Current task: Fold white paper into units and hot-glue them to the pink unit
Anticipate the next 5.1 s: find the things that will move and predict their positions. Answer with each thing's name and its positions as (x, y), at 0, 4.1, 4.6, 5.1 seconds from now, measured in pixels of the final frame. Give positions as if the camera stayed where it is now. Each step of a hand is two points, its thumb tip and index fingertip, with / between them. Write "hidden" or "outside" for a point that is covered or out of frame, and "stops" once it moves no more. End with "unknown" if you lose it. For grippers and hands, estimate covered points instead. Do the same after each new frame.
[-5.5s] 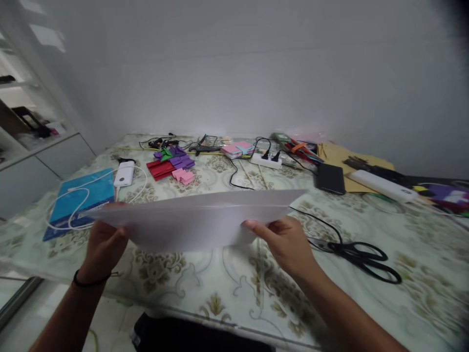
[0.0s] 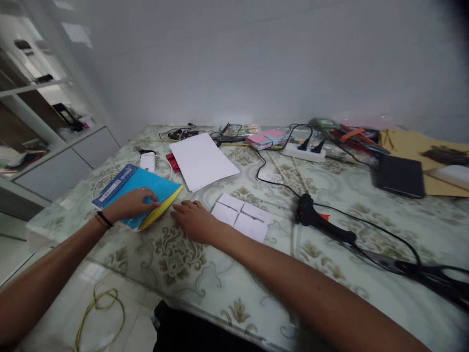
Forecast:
pack of colored paper: (137, 196) (93, 196) (97, 192) (102, 187)
blue paper sheet: hidden (150, 213) (242, 204) (275, 173)
left hand: (160, 204)/(156, 205) (76, 186)/(73, 190) unknown
right hand: (182, 225)/(171, 216) (191, 208)/(192, 219) (286, 216)/(288, 222) (286, 196)/(293, 203)

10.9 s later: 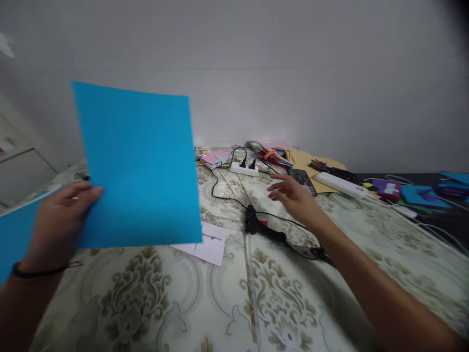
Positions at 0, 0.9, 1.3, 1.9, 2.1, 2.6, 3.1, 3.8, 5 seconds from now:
blue paper sheet: (139, 168) (199, 251) (200, 255) (202, 257) (203, 260) (199, 259) (200, 254) (203, 248) (208, 262)
left hand: (104, 187)/(100, 187) (168, 228)/(173, 209) (168, 235)/(172, 213) (169, 238)/(173, 216) (174, 238)/(175, 213) (177, 231)/(176, 212) (170, 228)/(170, 216) (160, 235)/(178, 225) (180, 245)/(191, 240)
right hand: (268, 188)/(268, 176) (235, 257)/(221, 244) (233, 268)/(218, 256) (231, 270)/(216, 260) (230, 273)/(214, 262) (225, 279)/(208, 266) (237, 273)/(221, 258) (237, 248)/(240, 254) (238, 240)/(236, 238)

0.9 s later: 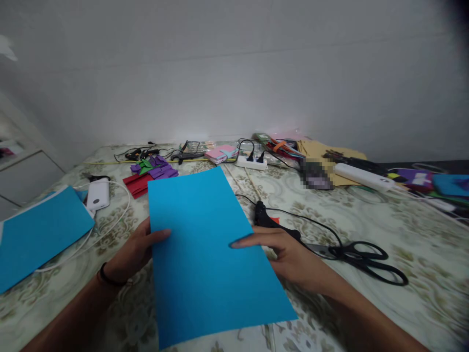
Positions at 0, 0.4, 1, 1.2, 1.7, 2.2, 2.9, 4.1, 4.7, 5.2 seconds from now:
blue paper sheet: (205, 252) (207, 256) (209, 258) (210, 262) (206, 261) (206, 255) (210, 249) (215, 263) (216, 279) (215, 267)
left hand: (172, 228)/(177, 208) (172, 235)/(177, 211) (173, 238)/(177, 215) (179, 238)/(179, 211) (181, 231)/(180, 210) (175, 228)/(175, 215) (164, 236)/(182, 225) (185, 246)/(197, 239) (204, 266)/(213, 252) (198, 254)/(205, 253)
right hand: (245, 259)/(230, 245) (243, 271)/(226, 258) (241, 274)/(224, 262) (240, 276)/(222, 264) (234, 282)/(216, 268) (248, 277)/(230, 260) (247, 249)/(250, 255) (248, 240)/(245, 238) (231, 241)/(236, 230) (236, 232)/(237, 223)

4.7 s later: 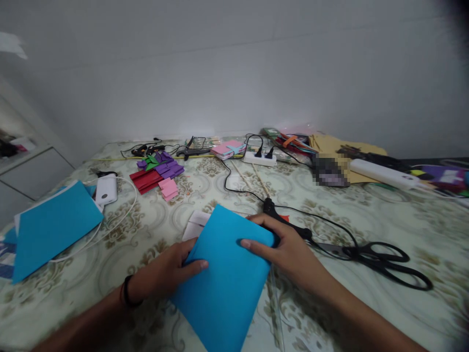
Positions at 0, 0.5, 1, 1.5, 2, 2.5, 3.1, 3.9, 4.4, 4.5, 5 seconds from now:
blue paper sheet: (224, 276) (222, 264) (224, 267) (226, 271) (228, 271) (229, 268) (240, 261) (243, 268) (239, 274) (238, 273) (237, 270)
left hand: (211, 262)/(220, 248) (205, 250)/(212, 249) (204, 253)/(197, 266) (207, 262)/(186, 275) (207, 262)/(183, 273) (207, 264)/(180, 274) (214, 256)/(185, 269) (214, 267)/(187, 282) (213, 265)/(196, 284) (214, 266)/(199, 283) (212, 265)/(188, 278)
right hand: (239, 237)/(245, 227) (245, 229)/(246, 220) (244, 230)/(245, 221) (245, 232)/(246, 222) (247, 233)/(247, 221) (250, 233)/(250, 215) (266, 223)/(263, 215) (263, 235)/(260, 236) (259, 233)/(254, 227) (256, 232)/(254, 229) (252, 232)/(253, 226)

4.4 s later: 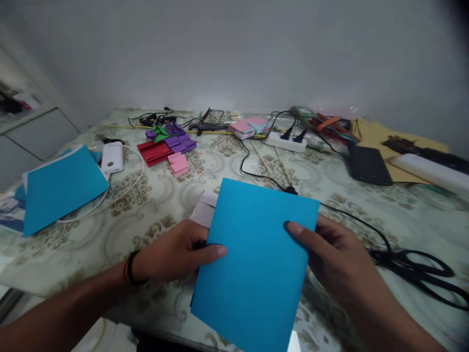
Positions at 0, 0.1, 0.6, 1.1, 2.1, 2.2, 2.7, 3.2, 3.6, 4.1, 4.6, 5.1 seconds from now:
blue paper sheet: (255, 262) (254, 262) (253, 258) (255, 257) (259, 260) (259, 260) (259, 268) (259, 268) (257, 268) (252, 265) (246, 258) (243, 253)
left hand: (227, 250)/(204, 265) (227, 251)/(207, 265) (225, 250)/(197, 259) (225, 249)/(201, 260) (227, 249)/(195, 259) (227, 248)/(197, 258) (225, 247)/(193, 257) (227, 247)/(193, 258) (226, 248)/(193, 258) (225, 246)/(193, 255) (222, 240)/(191, 250) (221, 236)/(192, 248)
right hand: (284, 222)/(276, 214) (282, 221)/(276, 216) (276, 219)/(275, 213) (279, 220)/(276, 213) (300, 216)/(293, 221) (301, 215)/(298, 225) (319, 218)/(339, 253) (332, 210)/(322, 228) (326, 208)/(313, 221) (307, 207)/(309, 232) (289, 215)/(283, 232) (286, 218)/(280, 237)

